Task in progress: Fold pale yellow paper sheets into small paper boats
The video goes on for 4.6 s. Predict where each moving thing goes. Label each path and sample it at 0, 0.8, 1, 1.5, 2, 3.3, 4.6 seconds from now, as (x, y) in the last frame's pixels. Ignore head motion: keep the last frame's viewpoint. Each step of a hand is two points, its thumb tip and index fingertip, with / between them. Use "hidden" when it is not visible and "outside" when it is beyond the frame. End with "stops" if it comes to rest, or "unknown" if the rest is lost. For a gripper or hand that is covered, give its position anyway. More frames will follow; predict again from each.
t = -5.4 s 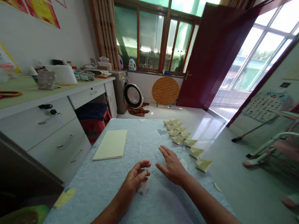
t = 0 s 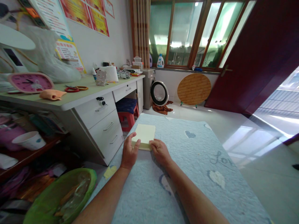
pale yellow paper sheet: (144, 134) (172, 166) (175, 171) (174, 170) (173, 171) (171, 170) (171, 169)
left hand: (138, 140)/(136, 134) (167, 178)/(169, 181) (170, 183)/(169, 186) (165, 170)/(163, 160) (162, 169)/(159, 154) (159, 169)/(162, 169) (158, 168)/(161, 167)
right hand: (151, 144)/(147, 146) (184, 182)/(181, 178) (187, 187)/(184, 187) (183, 173)/(186, 157) (184, 172)/(186, 160) (183, 171)/(182, 170) (183, 172)/(183, 168)

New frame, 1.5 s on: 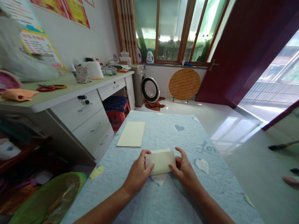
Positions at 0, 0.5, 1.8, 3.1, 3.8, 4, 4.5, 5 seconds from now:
left hand: (153, 164)/(151, 155) (150, 163)/(148, 150) (148, 163)/(151, 163) (147, 163)/(150, 161) (147, 163)/(150, 161) (147, 164)/(150, 161) (147, 167)/(151, 161) (152, 172)/(154, 162)
right hand: (171, 165)/(174, 149) (172, 164)/(174, 152) (171, 163)/(171, 161) (171, 163)/(171, 160) (171, 163)/(171, 160) (172, 163)/(171, 159) (171, 163)/(170, 165) (171, 163)/(170, 165)

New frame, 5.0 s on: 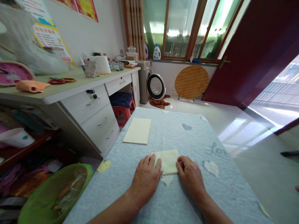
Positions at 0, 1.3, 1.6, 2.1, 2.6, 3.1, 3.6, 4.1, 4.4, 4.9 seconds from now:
pale yellow paper sheet: (167, 162) (164, 162) (165, 162) (167, 163) (166, 160) (168, 161) (173, 165) (172, 169) (173, 171) (173, 168)
left hand: (159, 170)/(160, 160) (153, 185)/(159, 177) (150, 185)/(157, 179) (147, 186)/(156, 179) (162, 183)/(166, 176) (165, 172)/(166, 175) (163, 168)/(168, 169) (160, 174)/(165, 178) (162, 175)/(164, 179) (164, 169)/(164, 174)
right hand: (178, 162)/(177, 165) (161, 171)/(169, 165) (169, 171)/(173, 163) (187, 169)/(186, 155) (179, 174)/(173, 170) (178, 174)/(174, 167) (183, 175)/(175, 171) (180, 181)/(174, 174) (182, 177)/(178, 181) (181, 171)/(181, 175)

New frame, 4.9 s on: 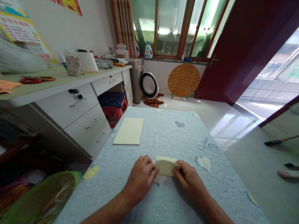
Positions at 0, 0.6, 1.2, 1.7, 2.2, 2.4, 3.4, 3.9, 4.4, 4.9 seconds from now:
left hand: (157, 169)/(157, 174) (155, 166)/(154, 170) (156, 172)/(161, 171) (156, 171)/(162, 168) (156, 171)/(162, 168) (157, 174)/(162, 170) (165, 196)/(164, 171) (156, 189)/(158, 174) (156, 189)/(157, 174) (154, 186)/(157, 177)
right hand: (174, 169)/(174, 174) (175, 167)/(175, 156) (174, 166)/(175, 155) (175, 167)/(175, 155) (175, 166)/(175, 155) (175, 166)/(175, 155) (168, 177)/(164, 179) (159, 191)/(157, 174) (172, 194)/(170, 177) (184, 188)/(180, 181)

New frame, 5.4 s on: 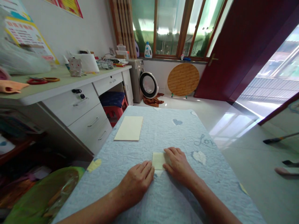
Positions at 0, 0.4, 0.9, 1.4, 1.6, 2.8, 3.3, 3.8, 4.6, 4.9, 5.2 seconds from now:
pale yellow paper sheet: (161, 161) (162, 162) (165, 156) (165, 155) (165, 157) (161, 156) stops
left hand: (151, 176)/(155, 169) (149, 172)/(154, 160) (157, 155)/(159, 159) (155, 159)/(161, 159) (155, 160)/(160, 162) (152, 164)/(159, 164) (152, 163)/(157, 162) (148, 167)/(155, 165) (153, 163)/(155, 164) stops
right hand: (166, 164)/(163, 152) (169, 159)/(167, 159) (173, 154)/(169, 149) (167, 159)/(159, 154) (165, 159)/(158, 157) (164, 169)/(161, 173) (158, 177)/(160, 177) (163, 168)/(162, 174) (164, 165)/(166, 171) stops

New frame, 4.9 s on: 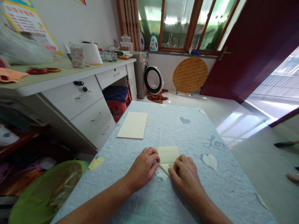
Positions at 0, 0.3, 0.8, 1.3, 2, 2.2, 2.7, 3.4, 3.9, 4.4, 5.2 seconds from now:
left hand: (158, 164)/(160, 165) (158, 164)/(161, 164) (165, 180)/(168, 178) (163, 183)/(167, 174) (163, 183)/(166, 173) (163, 183)/(166, 174) (162, 183)/(167, 174) (160, 183)/(165, 173) (158, 181)/(166, 170) (158, 181)/(166, 171) (154, 179)/(161, 172)
right hand: (171, 168)/(173, 174) (172, 167)/(173, 174) (173, 166)/(173, 173) (173, 166)/(173, 173) (173, 166)/(174, 173) (173, 166)/(174, 173) (173, 166)/(174, 173) (174, 166)/(174, 174) (174, 165)/(174, 173) (173, 168)/(170, 170) (173, 186)/(166, 182)

